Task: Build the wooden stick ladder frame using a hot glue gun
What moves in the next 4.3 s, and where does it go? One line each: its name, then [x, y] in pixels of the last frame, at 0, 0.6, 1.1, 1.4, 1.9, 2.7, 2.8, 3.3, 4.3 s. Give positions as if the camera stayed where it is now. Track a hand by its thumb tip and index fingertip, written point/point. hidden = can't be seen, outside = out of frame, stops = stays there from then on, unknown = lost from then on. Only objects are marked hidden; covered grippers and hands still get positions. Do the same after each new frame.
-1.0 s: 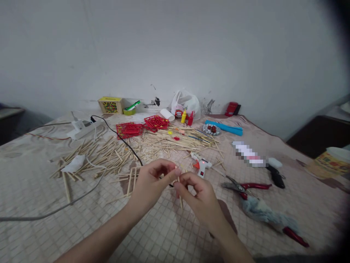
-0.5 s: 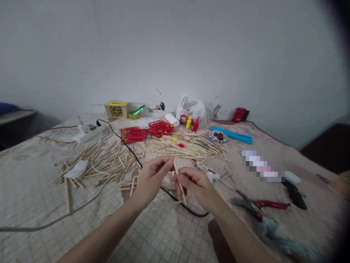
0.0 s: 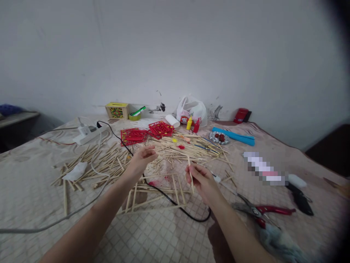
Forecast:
short wooden stick: [191, 175] [191, 176] [183, 184] [181, 186] [184, 181] [178, 180] [178, 180] [174, 180] [143, 168]
left hand: [159, 155]/[155, 148] [163, 160]/[162, 158] [173, 169]/[179, 177] [169, 169]/[176, 175] [163, 166]/[170, 165] [147, 168]/[158, 161] [146, 168]/[157, 161] [175, 184]/[175, 184] [144, 161]/[143, 162]
right hand: [190, 167]/[187, 172] [191, 169]/[187, 174] [181, 176]/[180, 183] [180, 179]/[178, 179] [182, 176]/[182, 174] [165, 190]/[172, 201] [167, 190]/[170, 201] [173, 186]/[171, 197] [178, 178]/[179, 184]

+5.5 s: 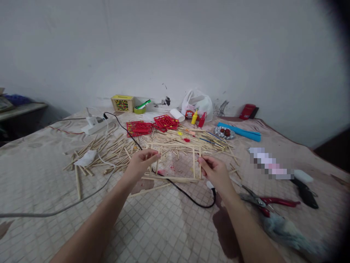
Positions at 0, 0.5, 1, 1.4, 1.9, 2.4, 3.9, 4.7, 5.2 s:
left hand: [161, 155]/[159, 156] [162, 156]/[151, 154] [160, 154]/[145, 150] stops

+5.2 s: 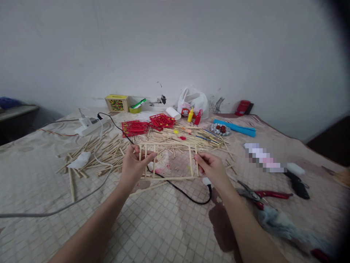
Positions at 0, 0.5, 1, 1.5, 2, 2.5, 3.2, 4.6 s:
wooden stick ladder frame: [168, 161] [169, 164] [169, 165] [171, 164] [180, 155] [179, 152] [179, 154] [182, 155]
short wooden stick: [154, 160] [154, 163] [148, 168] hidden hidden hidden hidden hidden
thin wooden stick: hidden hidden hidden hidden hidden [129, 177] [104, 158] hidden
left hand: [156, 155]/[139, 153] [156, 155]/[150, 154] [149, 149]/[154, 155] [141, 147]/[145, 150] [135, 149]/[134, 136] [132, 176]/[131, 176] [100, 164]/[104, 162] [81, 150]/[80, 146]
right hand: [195, 156]/[194, 161] [194, 157]/[194, 163] [194, 157]/[194, 163] [196, 157]/[195, 164] [205, 153]/[203, 156] stops

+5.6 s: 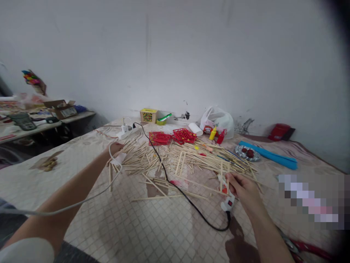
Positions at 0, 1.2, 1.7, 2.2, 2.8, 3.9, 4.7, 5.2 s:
wooden stick: hidden [198, 181] [199, 182] [194, 173] [158, 166] hidden hidden hidden

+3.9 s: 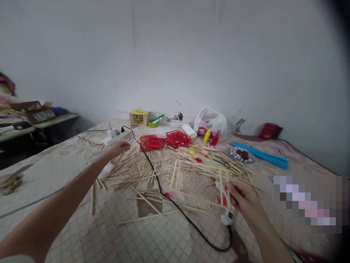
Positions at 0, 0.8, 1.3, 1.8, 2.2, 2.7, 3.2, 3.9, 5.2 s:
wooden stick: hidden hidden [125, 149] [168, 162] [199, 192] hidden hidden hidden hidden
wooden stick: hidden hidden hidden hidden hidden hidden hidden [167, 164] [203, 196]
left hand: [131, 148]/[130, 147] [120, 160]/[119, 157] [126, 154]/[126, 152] [167, 167]/[166, 166] [195, 195]/[196, 194] [145, 173]/[146, 171] [140, 173]/[139, 171] [160, 174]/[158, 174] [189, 192]/[188, 191]

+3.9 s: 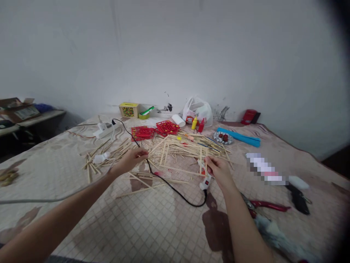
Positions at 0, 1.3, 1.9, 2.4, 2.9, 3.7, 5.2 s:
wooden stick ladder frame: [184, 158] [183, 158] [184, 159] [186, 159] [194, 151] [196, 151] [194, 154]
wooden stick: [154, 148] [184, 170] [185, 170] [179, 165] hidden hidden hidden
left hand: [147, 156]/[147, 157] [172, 168]/[172, 168] [173, 168]/[174, 168] [161, 163]/[162, 163] [149, 149]/[149, 148] [156, 151]/[157, 151] [141, 172]/[140, 174]
right hand: [204, 158]/[204, 162] [204, 157]/[203, 163] [205, 158]/[204, 162] [205, 157]/[205, 163] [216, 154]/[214, 158] [220, 154]/[217, 158] [217, 156]/[215, 158]

